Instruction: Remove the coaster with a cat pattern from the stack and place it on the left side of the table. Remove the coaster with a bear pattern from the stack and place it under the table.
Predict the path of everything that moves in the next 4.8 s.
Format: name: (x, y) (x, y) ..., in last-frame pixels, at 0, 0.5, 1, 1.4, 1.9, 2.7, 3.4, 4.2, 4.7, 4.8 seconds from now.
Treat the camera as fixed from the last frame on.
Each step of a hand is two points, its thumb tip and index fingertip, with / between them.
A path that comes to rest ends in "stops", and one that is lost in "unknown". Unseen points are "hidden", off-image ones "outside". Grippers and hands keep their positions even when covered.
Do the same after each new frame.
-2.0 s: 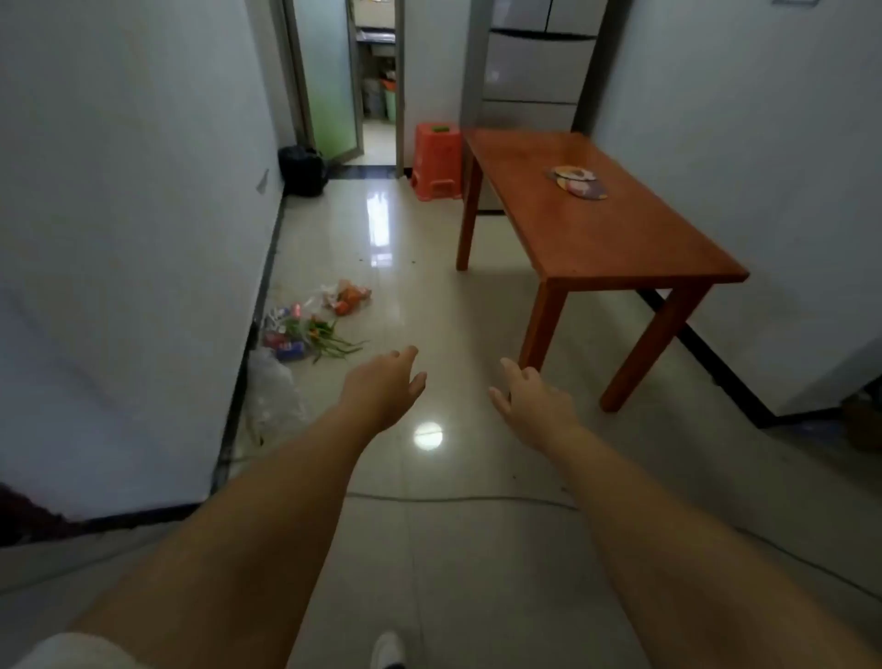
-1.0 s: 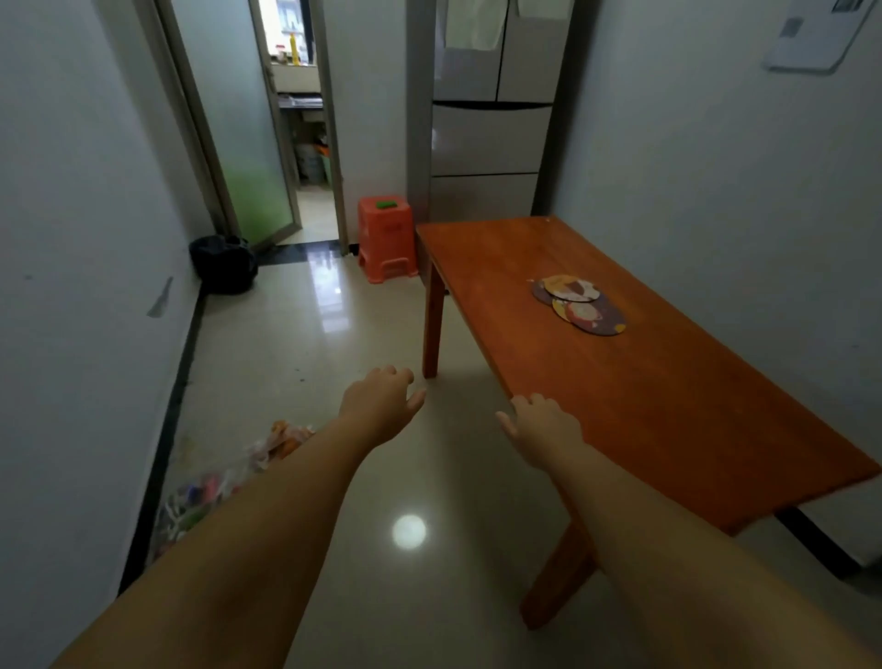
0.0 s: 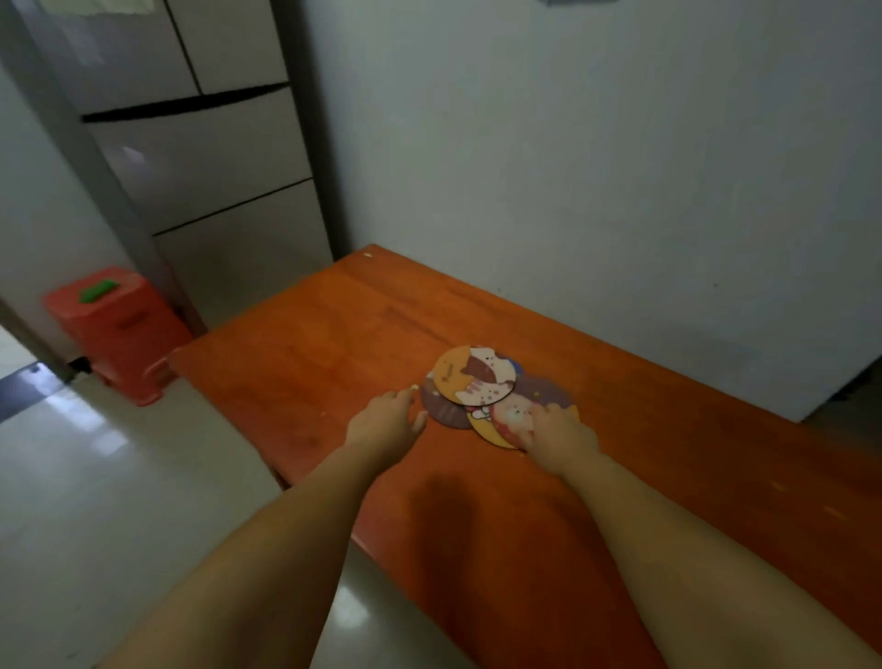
orange and white cat coaster: (473, 375) (473, 375) (471, 374) (420, 350) (298, 369) (287, 395) stops
purple coaster with pink bear: (531, 411) (531, 411) (531, 411) (531, 411) (531, 411) (531, 411) (531, 411) (532, 424) (528, 431) (529, 455)
left hand: (425, 410)/(410, 396) (452, 360)/(443, 352) (440, 360)/(437, 358) (383, 341)/(380, 337) (272, 351)/(260, 344) (297, 364)/(299, 361) (474, 382)/(478, 367) (502, 389)/(498, 390) (492, 385)/(484, 387) (491, 403)/(482, 404)
right hand: (518, 424)/(531, 411) (508, 378)/(523, 375) (511, 383)/(506, 380) (463, 354)/(461, 351) (340, 372)/(339, 370) (343, 395)/(361, 388) (530, 411)/(562, 400) (576, 412)/(578, 418) (571, 411)/(569, 416) (574, 432)/(572, 438)

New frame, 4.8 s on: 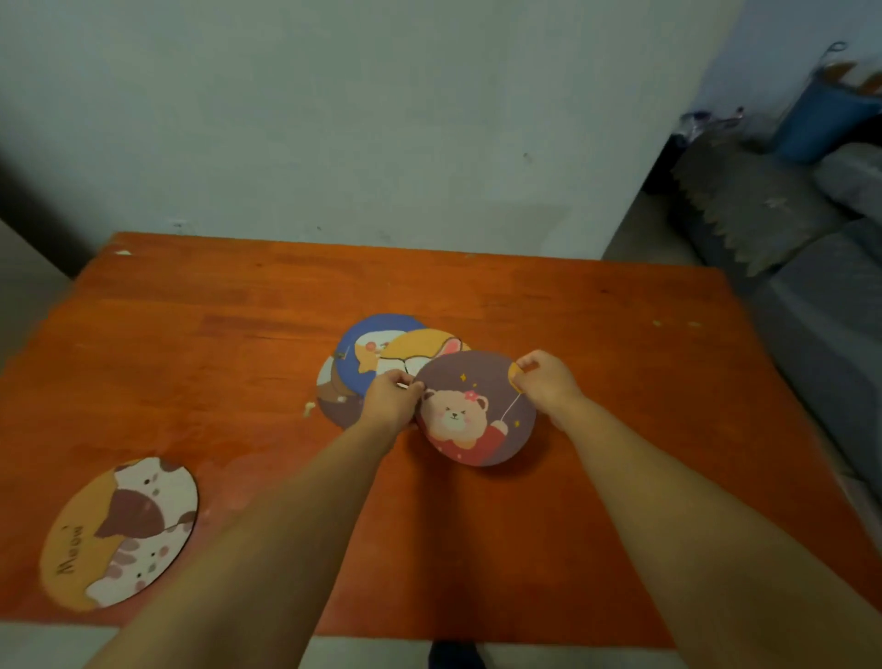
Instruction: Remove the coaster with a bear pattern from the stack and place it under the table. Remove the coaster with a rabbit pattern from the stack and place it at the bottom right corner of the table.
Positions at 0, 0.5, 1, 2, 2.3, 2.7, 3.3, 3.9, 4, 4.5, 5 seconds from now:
purple coaster with pink bear: (475, 408) (575, 534) (583, 541) (584, 530) stops
yellow rabbit coaster: (418, 356) (418, 356) (418, 356) (430, 382) (432, 386) (491, 371) (805, 488) (801, 412) (783, 398) (723, 375) (728, 400)
left hand: (419, 381)/(415, 391) (519, 487)/(515, 495) (533, 503)/(517, 500) (374, 361)/(379, 357) (374, 360)/(377, 355) (449, 330)/(439, 331) (769, 446)/(780, 460) (761, 384)/(776, 393) (745, 375)/(758, 384) (707, 383)/(726, 388) (714, 424)/(722, 426)
right hand: (512, 367)/(511, 372) (620, 496)/(627, 505) (625, 513)/(638, 510) (462, 358)/(473, 349) (470, 358)/(471, 360) (538, 346)/(535, 350) outside (860, 384)/(852, 383) (831, 366)/(821, 367) (726, 331)/(710, 328) (715, 354)/(705, 353)

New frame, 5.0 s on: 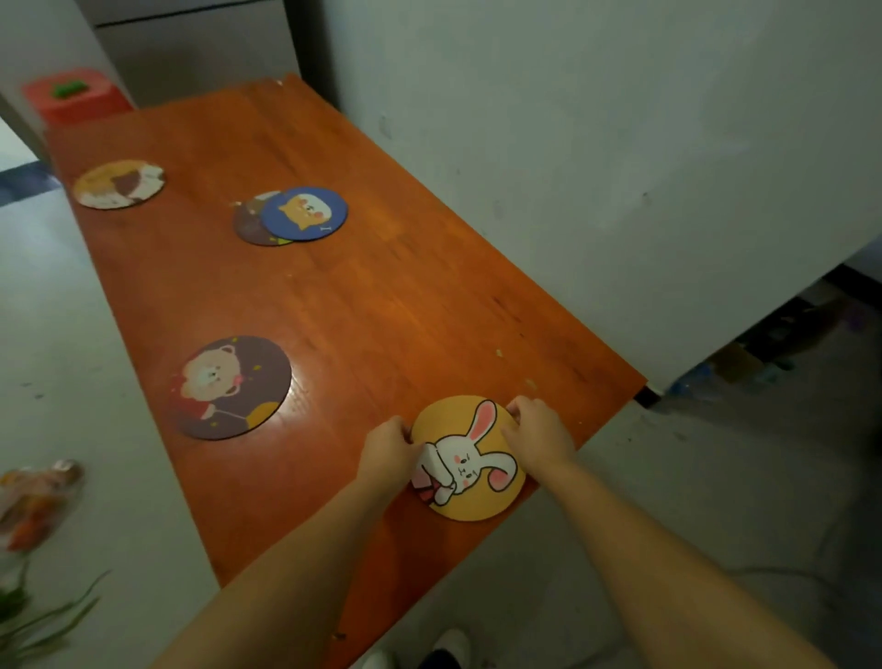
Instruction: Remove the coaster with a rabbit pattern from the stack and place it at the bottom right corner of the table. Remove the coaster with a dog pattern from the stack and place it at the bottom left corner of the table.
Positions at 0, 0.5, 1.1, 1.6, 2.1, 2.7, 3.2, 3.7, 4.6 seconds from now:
yellow rabbit coaster: (467, 457) (459, 418) stops
blue dog coaster: (305, 212) (305, 212) (305, 212) (305, 212) (305, 212) (305, 212) (309, 214) (318, 212) (445, 276)
left hand: (415, 444)/(408, 443) (451, 364)/(437, 367) (598, 266)/(587, 275) (575, 205)/(582, 208) (496, 152)/(503, 154) (358, 199)/(369, 196) (309, 242)/(311, 222) (316, 244)/(315, 228) (455, 314)/(456, 306)
right hand: (505, 417)/(507, 414) (565, 366)/(577, 357) (699, 278)/(696, 277) (658, 188)/(653, 189) (543, 123)/(538, 130) (369, 148)/(366, 158) (290, 187)/(282, 189) (295, 196)/(301, 177) (410, 256)/(419, 251)

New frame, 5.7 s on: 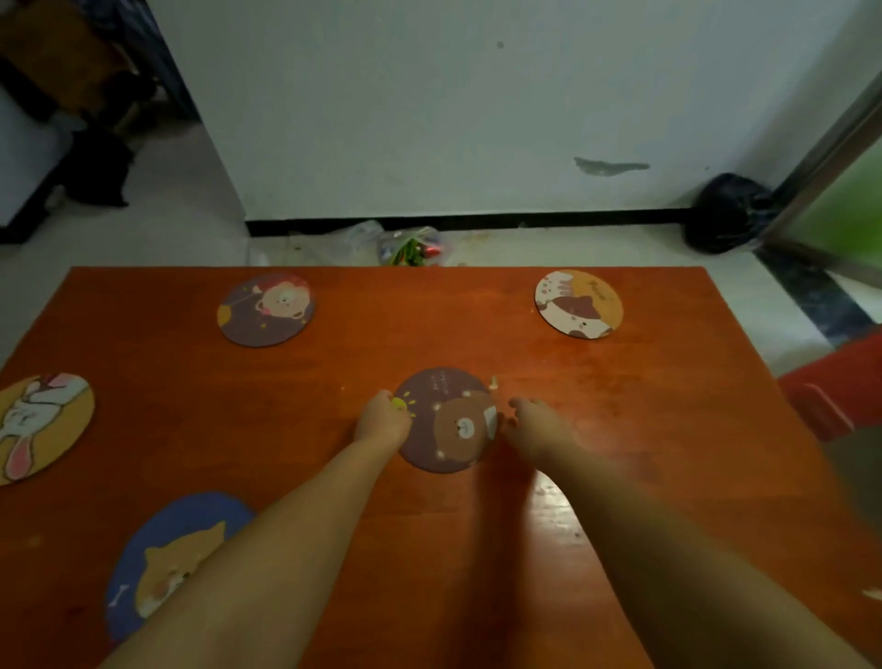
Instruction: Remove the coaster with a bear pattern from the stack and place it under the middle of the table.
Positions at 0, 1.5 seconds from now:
brown coaster with brown bear: (444, 419) (634, 546)
left hand: (402, 404)/(389, 397) (595, 541)/(604, 545)
right hand: (504, 417)/(512, 403) (691, 516)/(700, 517)

